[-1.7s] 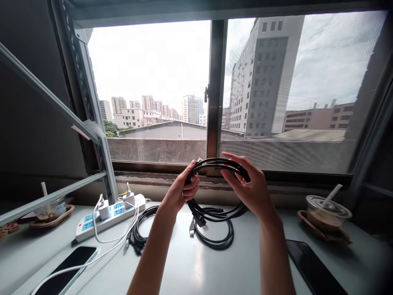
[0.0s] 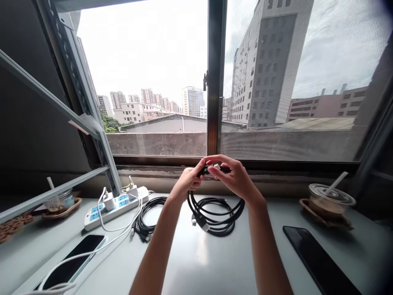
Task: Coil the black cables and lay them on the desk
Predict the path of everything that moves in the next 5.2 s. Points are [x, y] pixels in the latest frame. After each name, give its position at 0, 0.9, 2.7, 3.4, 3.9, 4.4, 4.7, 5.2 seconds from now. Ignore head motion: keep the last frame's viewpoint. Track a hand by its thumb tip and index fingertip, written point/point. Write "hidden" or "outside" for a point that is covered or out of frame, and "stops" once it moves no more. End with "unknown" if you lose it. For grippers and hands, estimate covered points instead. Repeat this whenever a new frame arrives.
black HDMI cable: [216, 197] [224, 206] [218, 209] [219, 212] [221, 214] stops
left hand: [206, 160]/[200, 179] [205, 174]/[205, 178] [209, 202]/[206, 197] [206, 208]/[202, 203] [224, 216]/[214, 196] [225, 215]/[215, 196] [225, 215]/[215, 198] [225, 215]/[216, 199]
right hand: [208, 169]/[205, 164] [240, 172]/[241, 167] [225, 199]/[223, 190] [226, 204]/[223, 194] [224, 198]/[224, 198] stops

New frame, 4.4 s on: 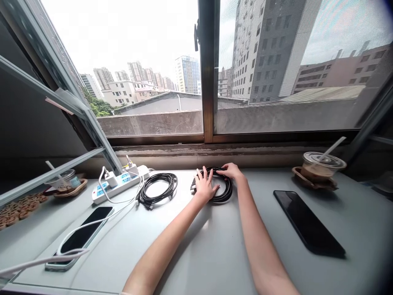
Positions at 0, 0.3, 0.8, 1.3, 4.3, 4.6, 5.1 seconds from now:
left hand: [220, 185]/[212, 169] [220, 185]/[211, 172] [220, 185]/[212, 172] [220, 185]/[212, 172] [233, 187]/[227, 188] [225, 178]/[218, 175] [179, 186]/[175, 184]
right hand: [218, 169]/[220, 171] [218, 170]/[219, 171] [218, 169]/[220, 173] [219, 166]/[220, 165] [223, 171]/[223, 172] [232, 161]/[232, 162] [248, 147]/[246, 145]

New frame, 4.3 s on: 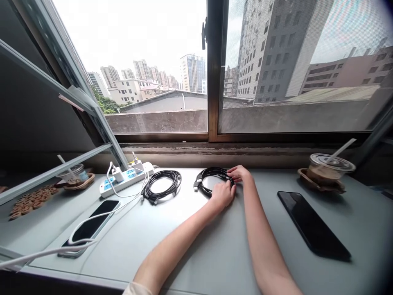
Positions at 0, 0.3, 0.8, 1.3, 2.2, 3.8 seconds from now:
black HDMI cable: [162, 185] [162, 185] [161, 185] [152, 172] [181, 153] [218, 160]
left hand: [236, 187]/[229, 187] [228, 177]/[221, 173] [182, 184]/[179, 182] [156, 154]/[151, 152] [196, 129]/[193, 117] [116, 119]/[125, 113]
right hand: [226, 170]/[226, 171] [236, 160]/[236, 161] [252, 146]/[251, 144] [251, 146]/[249, 145] [181, 163]/[176, 155] [385, 114]/[356, 99]

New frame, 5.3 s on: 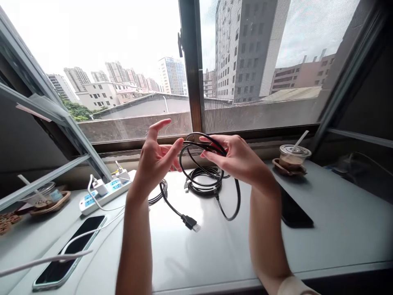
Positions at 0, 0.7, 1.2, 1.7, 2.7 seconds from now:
black HDMI cable: [203, 164] [192, 185] [204, 176] [184, 141] [209, 131]
left hand: [186, 143]/[173, 121] [190, 156]/[198, 129] [199, 174]/[198, 148] [161, 132]/[154, 160] [194, 136]/[197, 146]
right hand: [202, 154]/[195, 142] [199, 151]/[192, 138] [200, 150]/[196, 144] [198, 131]/[193, 129] [225, 120]/[225, 116]

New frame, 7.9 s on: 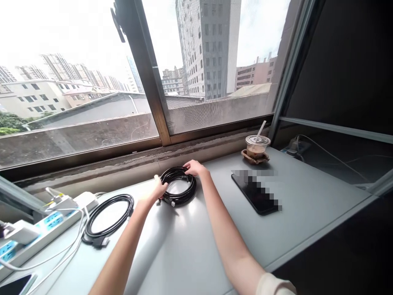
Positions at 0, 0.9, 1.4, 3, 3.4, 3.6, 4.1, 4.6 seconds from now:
black HDMI cable: [177, 182] [181, 184] [174, 189] stops
black HDMI cable: [109, 218] [109, 218] [109, 218] [124, 176] [164, 154] [187, 150] [170, 155] [159, 155]
left hand: [166, 181]/[156, 176] [176, 182]/[172, 172] [151, 176]/[146, 178] [110, 168]/[107, 168] [162, 164]/[149, 155] [168, 163]/[157, 156] [137, 145]/[156, 161] [141, 149]/[145, 154]
right hand: [182, 169]/[183, 169] [183, 169]/[183, 169] [197, 144]/[196, 145] [146, 187]/[160, 185] [136, 145]/[152, 164] [148, 151]/[154, 151] [162, 187]/[155, 189] [150, 173]/[145, 163]

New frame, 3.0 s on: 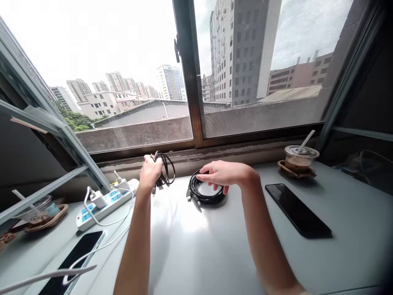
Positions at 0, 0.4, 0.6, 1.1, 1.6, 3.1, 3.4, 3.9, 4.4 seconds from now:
black HDMI cable: [163, 169] [202, 153] [224, 151] [206, 154] [197, 154] [172, 140] [187, 141] [190, 154] [192, 154]
left hand: [159, 160]/[156, 159] [209, 160]/[198, 152] [216, 159]/[205, 153] [193, 142]/[201, 157] [196, 146]/[195, 150] [159, 139]/[170, 161] [191, 145]/[186, 171] [203, 154]/[199, 180] [178, 147]/[189, 169]
right hand: [193, 178]/[199, 179] [194, 142]/[200, 160] [199, 148]/[200, 149] [208, 180]/[201, 181] [203, 166]/[195, 158] [220, 130]/[206, 132] [210, 134]/[198, 143] [188, 149]/[190, 149] [187, 143]/[191, 145]

